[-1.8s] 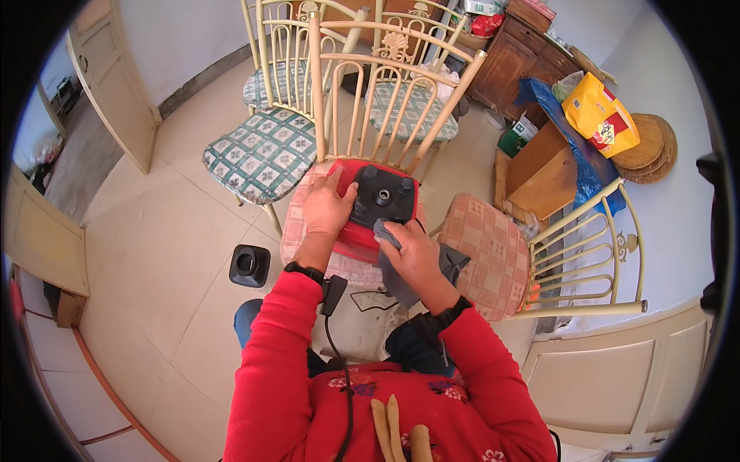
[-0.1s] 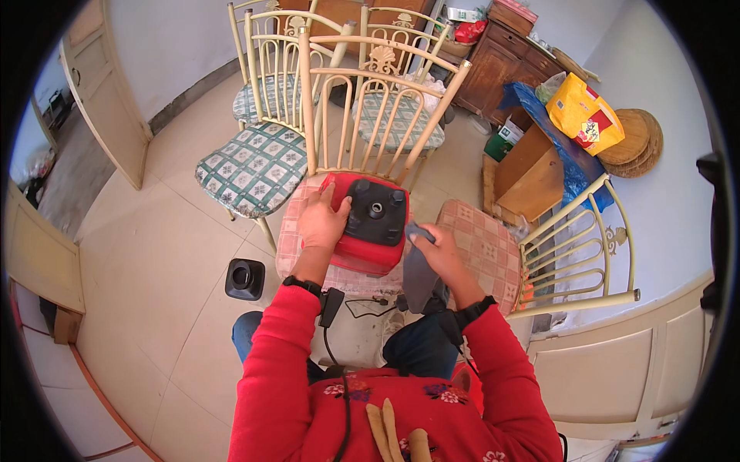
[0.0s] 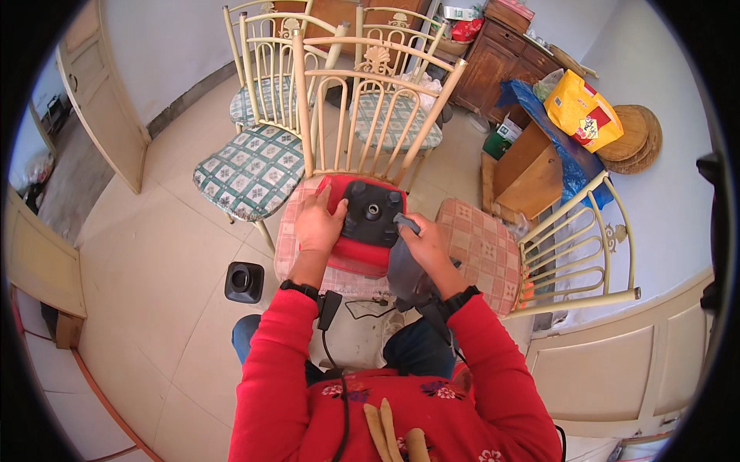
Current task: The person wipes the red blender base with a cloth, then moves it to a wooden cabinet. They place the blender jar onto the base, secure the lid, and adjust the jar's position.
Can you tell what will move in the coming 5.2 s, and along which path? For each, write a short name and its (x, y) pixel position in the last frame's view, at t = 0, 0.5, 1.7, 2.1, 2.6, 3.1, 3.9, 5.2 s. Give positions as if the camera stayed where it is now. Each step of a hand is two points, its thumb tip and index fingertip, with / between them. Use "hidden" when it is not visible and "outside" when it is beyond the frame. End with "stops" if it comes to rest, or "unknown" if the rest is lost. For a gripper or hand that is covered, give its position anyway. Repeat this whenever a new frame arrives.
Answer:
gray wiping cloth: (405, 263) (402, 243) (372, 284) (340, 230) (327, 251) (335, 303) (324, 278) (319, 209)
left hand: (343, 202)/(328, 187) (343, 200)/(327, 187) (330, 207)/(318, 188) (323, 227)/(314, 205) (323, 228)/(324, 209) (320, 225)/(323, 209) (322, 228)/(323, 211) (324, 212)/(314, 191)
right hand: (401, 227)/(402, 219) (399, 218)/(399, 210) (363, 266)/(364, 248) (340, 187)/(351, 175) (326, 226)/(343, 226) (321, 280)/(324, 267) (325, 258)/(335, 255) (369, 234)/(387, 214)

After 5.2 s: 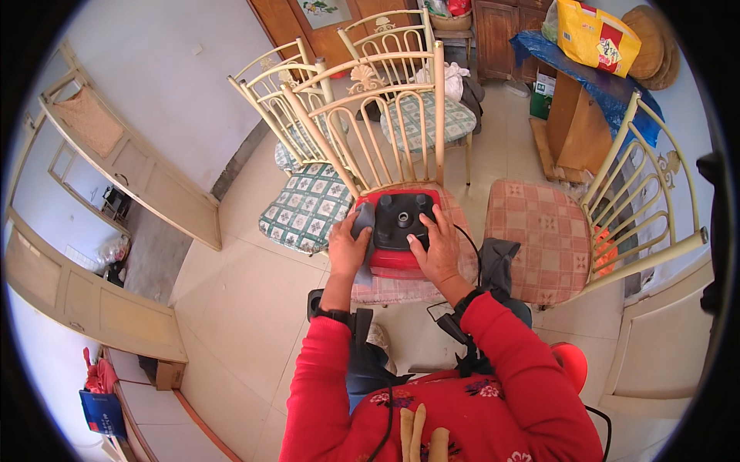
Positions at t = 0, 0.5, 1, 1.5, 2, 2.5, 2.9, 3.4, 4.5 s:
gray wiping cloth: (363, 229) (363, 205) (365, 226) (370, 204) (368, 222) (370, 206) (360, 263) (377, 279) (422, 253)
left hand: (367, 231)/(355, 214) (369, 199)/(357, 189) (366, 229)/(355, 210) (372, 211)/(362, 195) (369, 228)/(355, 209) (373, 217)/(359, 199) (367, 276)/(358, 269) (372, 273)/(364, 271) (426, 262)/(411, 249)
right hand: (412, 240)/(423, 218) (412, 241)/(424, 219) (412, 242)/(424, 219) (417, 240)/(426, 219) (415, 242)/(424, 220) (416, 240)/(425, 220) (419, 238)/(426, 218) (425, 234)/(432, 216) (429, 234)/(431, 217)

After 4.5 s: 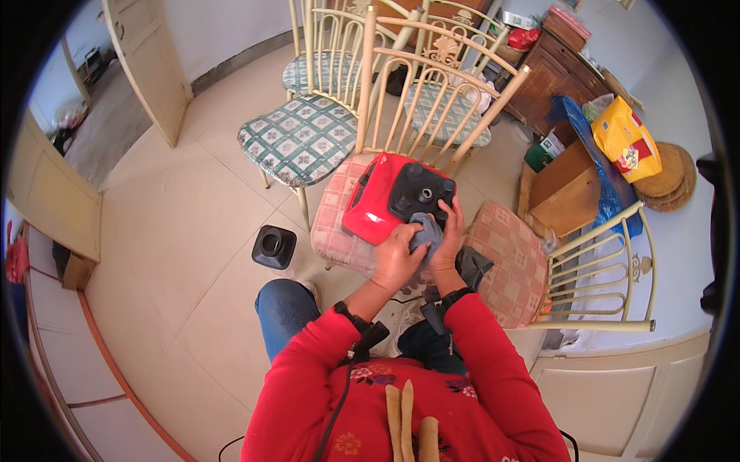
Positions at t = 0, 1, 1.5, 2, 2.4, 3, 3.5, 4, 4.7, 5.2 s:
gray wiping cloth: (425, 234) (392, 228) (393, 231) (357, 209) (330, 260) (393, 299) (455, 273) (441, 227) (441, 293) (465, 291)
black power cord with plug: (390, 294) (390, 294) (390, 294) (390, 294) (390, 294) (390, 294) (390, 294) (390, 294) (390, 294) (450, 251)
left hand: (425, 244)/(417, 226) (388, 246)/(400, 235) (395, 248)/(408, 235) (352, 223)/(359, 209) (325, 242)/(319, 240) (391, 292)/(391, 282) (357, 182)/(337, 165) (363, 176)/(352, 160) (368, 177)/(359, 162) (405, 241)/(404, 222)
right hand: (431, 219)/(442, 204) (431, 220)/(437, 204) (427, 223)/(435, 206) (431, 221)/(436, 205) (451, 229)/(452, 216) (395, 301)/(390, 295) (453, 275)/(447, 271) (442, 224)/(444, 223) (441, 287)/(436, 292) (486, 276)/(476, 271)

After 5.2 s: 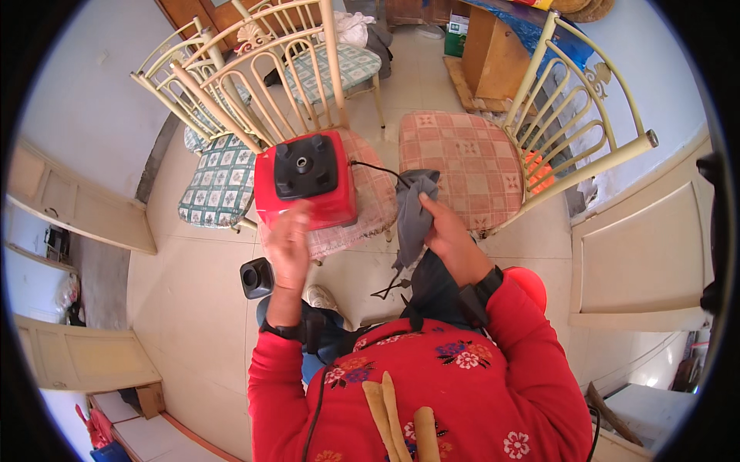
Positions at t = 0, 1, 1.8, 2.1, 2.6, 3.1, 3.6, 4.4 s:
gray wiping cloth: (413, 219) (414, 202) (395, 194) (382, 186) (415, 232) (449, 225) (432, 225) (442, 205)
black power cord with plug: (399, 185) (411, 252) (408, 259) (406, 256) (389, 176) (410, 148) (380, 151) (387, 131)
dark gray cloth: (423, 180) (423, 180) (423, 180) (423, 180) (423, 180) (430, 256) (432, 259) (439, 253)
left hand: (304, 218)/(299, 202) (410, 279)/(407, 273) (381, 229)/(392, 237) (341, 155)/(373, 153) (370, 155)/(380, 160) (390, 147)/(409, 157) (347, 121)/(362, 126) (366, 108)/(389, 121)
right hand: (423, 193)/(412, 194) (418, 182)/(417, 184) (395, 183)/(386, 191) (378, 174)/(367, 184) (416, 227)/(402, 234) (465, 203)/(441, 209) (434, 201)/(419, 216) (445, 190)/(428, 203)

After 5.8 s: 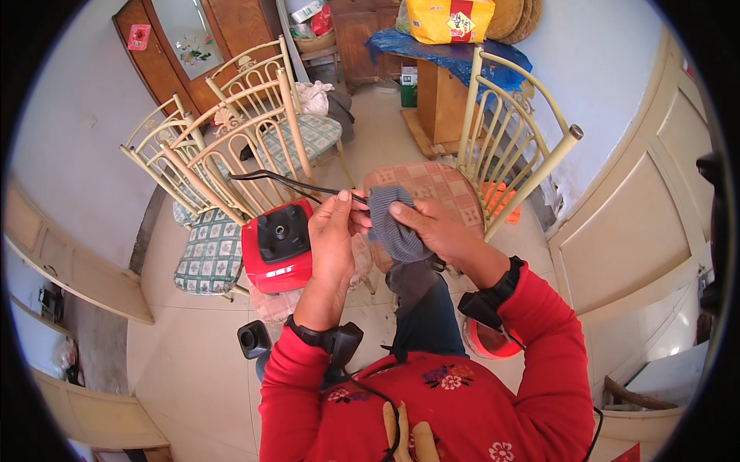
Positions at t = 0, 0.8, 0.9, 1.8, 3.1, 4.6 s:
gray wiping cloth: (395, 222) (343, 248) (341, 248) (327, 253) (311, 247) (324, 237)
black power cord with plug: (312, 187) (326, 180) (324, 180) (307, 169) (318, 136) (372, 174)
dark gray cloth: (410, 283) (406, 288) (395, 287) (370, 323) stops
left hand: (341, 191)/(361, 195) (312, 245)/(324, 260) (315, 250)/(326, 265) (324, 268)/(331, 281) (298, 263)/(315, 269) (275, 259)/(306, 253)
right hand: (400, 201)/(385, 215) (342, 226)/(326, 235) (335, 228)/(323, 235) (311, 244)/(306, 236) (295, 230)/(296, 233) (305, 232)/(303, 228)

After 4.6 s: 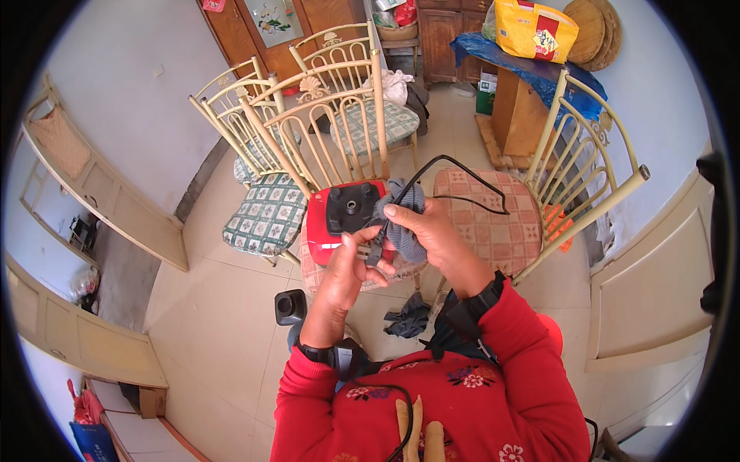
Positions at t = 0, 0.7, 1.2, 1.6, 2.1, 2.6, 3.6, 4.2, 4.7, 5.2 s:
gray wiping cloth: (404, 219) (420, 201) (415, 227) (428, 231) (487, 219) (490, 228) (492, 220) stops
black power cord with plug: (462, 169) (454, 183) (380, 250) (376, 252) (386, 270) (388, 270) (464, 260) (424, 269) (452, 269) (457, 260)
left hand: (352, 230)/(380, 231) (388, 282)/(380, 256) (297, 345)/(292, 323) (239, 369)/(232, 351) (204, 357)/(212, 340) (258, 297)/(277, 292) (245, 331)/(253, 326) (275, 315)/(284, 313) (275, 292)/(285, 291) (277, 222)/(286, 224)
right hand: (389, 210)/(385, 205) (429, 169)/(424, 175) (426, 193)/(423, 206) (441, 200)/(439, 210) (499, 194)/(494, 199) (474, 212)/(482, 199) (478, 210)/(459, 211) (428, 212)/(423, 213) (397, 248)/(396, 248) (392, 259)/(395, 258)

